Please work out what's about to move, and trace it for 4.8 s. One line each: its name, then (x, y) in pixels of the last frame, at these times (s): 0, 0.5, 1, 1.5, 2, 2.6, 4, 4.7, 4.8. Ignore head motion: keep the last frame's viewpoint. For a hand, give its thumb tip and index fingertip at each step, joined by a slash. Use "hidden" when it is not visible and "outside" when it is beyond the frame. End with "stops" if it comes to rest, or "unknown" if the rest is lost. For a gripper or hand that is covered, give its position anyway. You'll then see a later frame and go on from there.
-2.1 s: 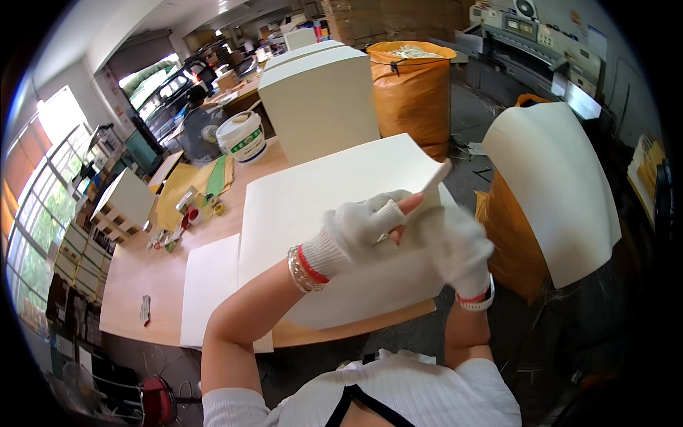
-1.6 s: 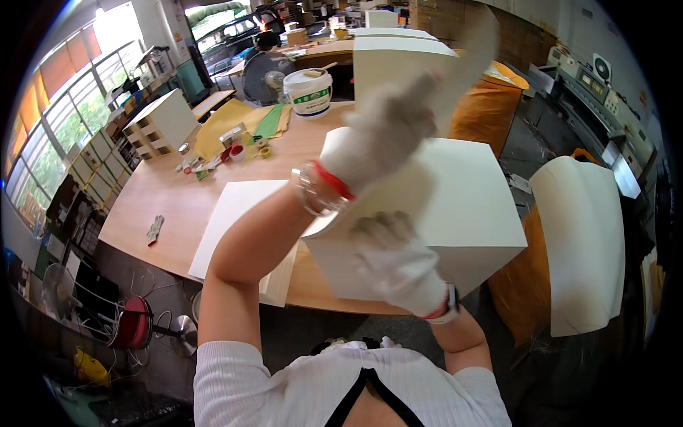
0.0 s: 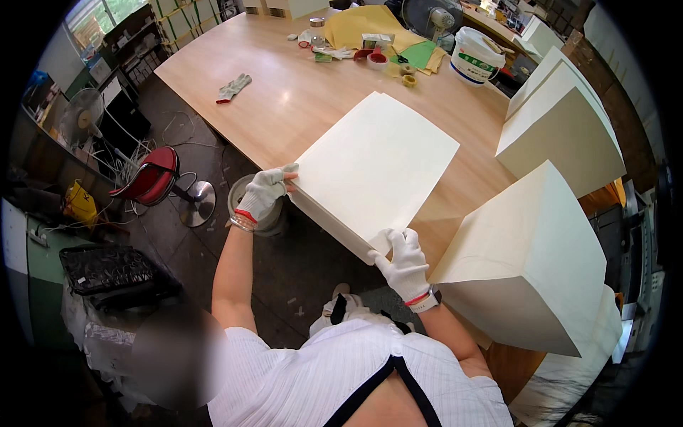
batch of cream paper sheets: (376, 163) (374, 165) (562, 250) stops
batch of cream paper sheets: (539, 246) (539, 246) (539, 246) (539, 246) (539, 246) (539, 246) (518, 202) stops
left hand: (283, 187)/(295, 175) (283, 176)/(290, 166) outside unknown
right hand: (373, 254)/(389, 233) (376, 257)/(393, 233) (463, 303)/(480, 282) (519, 350)/(538, 341) (557, 380)/(572, 373) (578, 341)/(574, 345) (602, 326)/(598, 325) (602, 325)/(595, 328) (603, 326)/(594, 330)

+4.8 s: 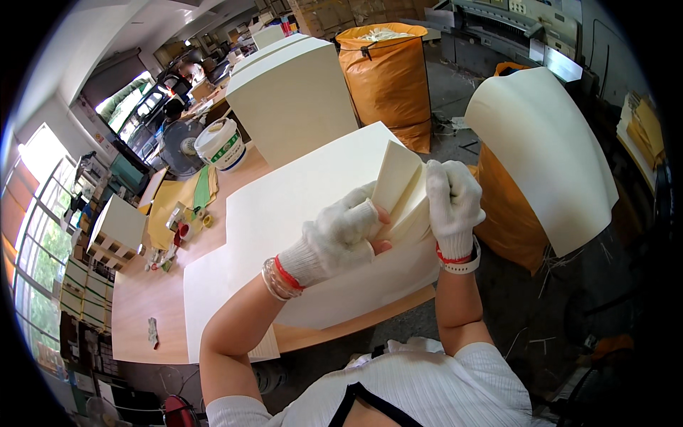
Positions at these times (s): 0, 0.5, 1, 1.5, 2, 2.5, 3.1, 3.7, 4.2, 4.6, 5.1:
batch of cream paper sheets: (315, 195) (316, 195) (316, 195) (317, 194) (317, 194) (317, 194) (317, 194) (317, 194) (314, 195) (323, 203) (169, 188)
left hand: (377, 243)/(384, 225) (379, 243)/(392, 219) (380, 245)/(390, 218) (369, 244)/(387, 224) (379, 240)/(394, 217) (372, 236)/(389, 222) (381, 239)/(389, 221) (378, 244)/(389, 223) (377, 242)/(384, 223) (389, 234)/(389, 212) (110, 221)/(93, 205)
right hand: (431, 167)/(433, 183) (431, 166)/(433, 180) (429, 166)/(437, 188) (432, 165)/(436, 185) (430, 167)/(436, 187) (430, 167)/(436, 185) (431, 165)/(437, 187) (432, 164)/(439, 186) (453, 173)/(452, 172) (397, 234)/(394, 217) (258, 320)/(246, 303)

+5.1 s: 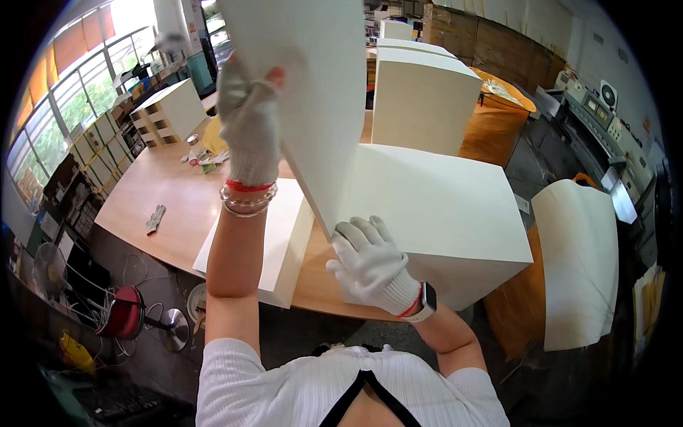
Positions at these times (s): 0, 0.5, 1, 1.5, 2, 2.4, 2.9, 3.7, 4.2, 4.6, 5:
batch of cream paper sheets: (309, 96) (214, 129) (240, 213) (229, 236) (225, 235) (310, 205) stops
batch of cream paper sheets: (432, 201) (432, 201) (432, 201) (432, 201) (432, 201) (432, 201) (432, 201) (411, 185) stops
left hand: (276, 75)/(263, 47) (209, 133)/(188, 117) (249, 221)/(245, 204) (203, 272)/(204, 260) (200, 273)/(202, 267) (192, 261)/(185, 251) (358, 229)/(372, 206) (472, 242)/(473, 233) (470, 245)/(484, 232) (479, 241)/(494, 232) (477, 242)/(496, 234)
right hand: (340, 261)/(343, 239) (301, 259)/(306, 220) (276, 255)/(281, 251) (275, 293)/(282, 274) (275, 294)/(282, 278) (294, 304)/(293, 288) (529, 254)/(533, 250) (526, 215)/(526, 211) (530, 213)/(526, 233) stops

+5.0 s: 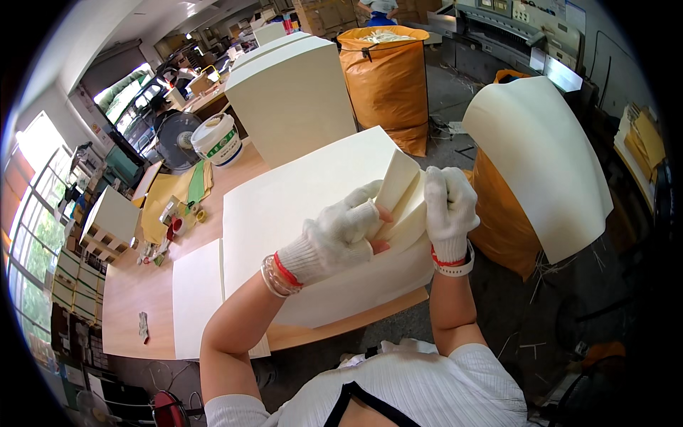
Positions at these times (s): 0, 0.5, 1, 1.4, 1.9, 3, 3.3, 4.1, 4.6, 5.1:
batch of cream paper sheets: (314, 196) (314, 197) (314, 197) (314, 197) (314, 198) (315, 197) (315, 196) (213, 146) (162, 208) (138, 245)
left hand: (371, 240)/(389, 220) (373, 238)/(391, 220) (377, 237)/(393, 217) (374, 237)/(393, 214) (381, 245)/(393, 216) (382, 241)/(387, 222) (382, 238)/(387, 220) (147, 191)/(122, 153) (94, 236)/(83, 226) (85, 265)/(71, 259)
right hand: (428, 171)/(435, 193) (427, 173)/(433, 191) (428, 174)/(432, 190) (427, 174)/(431, 187) (428, 173)/(434, 188) (430, 171)/(436, 190) (437, 188)/(437, 187) (263, 314)/(253, 299) (241, 330)/(225, 312) (210, 336)/(196, 290)

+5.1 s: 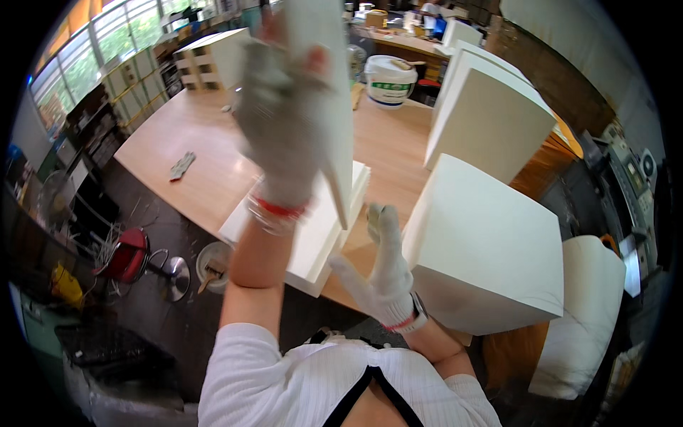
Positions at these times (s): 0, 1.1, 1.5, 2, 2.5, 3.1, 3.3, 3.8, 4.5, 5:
batch of cream paper sheets: (320, 101) (304, 205) (304, 205) (311, 190) stops
batch of cream paper sheets: (486, 230) (486, 230) (486, 230) (486, 230) (480, 218) (467, 203) stops
left hand: (314, 55)/(293, 24) (226, 240)/(232, 229) (224, 237)/(231, 229) (245, 203)/(241, 185) (508, 291)/(519, 278) (520, 284)/(524, 276) (519, 293)/(531, 277) (520, 285)/(545, 279) (526, 286)/(538, 280) (526, 281)/(541, 280)
right hand: (335, 257)/(383, 209) (312, 283)/(322, 261) (310, 281)/(321, 263) (492, 298)/(498, 285) (567, 294)/(566, 304) (567, 276)/(577, 268) (567, 277)/(577, 268) (565, 278)/(579, 268) (571, 279)/(578, 271) (572, 278)/(580, 271)

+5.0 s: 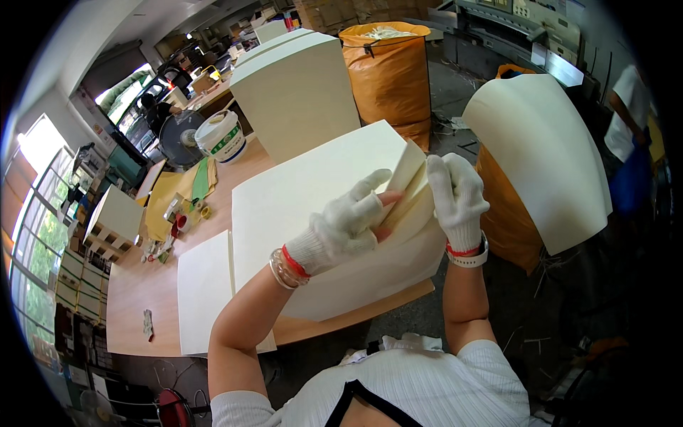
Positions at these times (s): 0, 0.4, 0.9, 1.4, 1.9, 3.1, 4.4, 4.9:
batch of cream paper sheets: (322, 189) (321, 189) (321, 189) (322, 189) (322, 188) (325, 191) (149, 228) (217, 267)
left hand: (374, 226)/(388, 211) (381, 229)/(387, 212) (368, 226)/(395, 201) (384, 232)/(388, 214) (382, 233)/(391, 217) (374, 228)/(384, 204) (104, 267)/(82, 260) (195, 291)/(183, 279)
right hand: (431, 171)/(429, 157) (430, 169)/(428, 156) (430, 170)/(429, 155) (432, 169)/(430, 157) (432, 167)/(430, 158) (406, 215)/(406, 203) (235, 319)/(219, 291) (233, 312)/(235, 302)

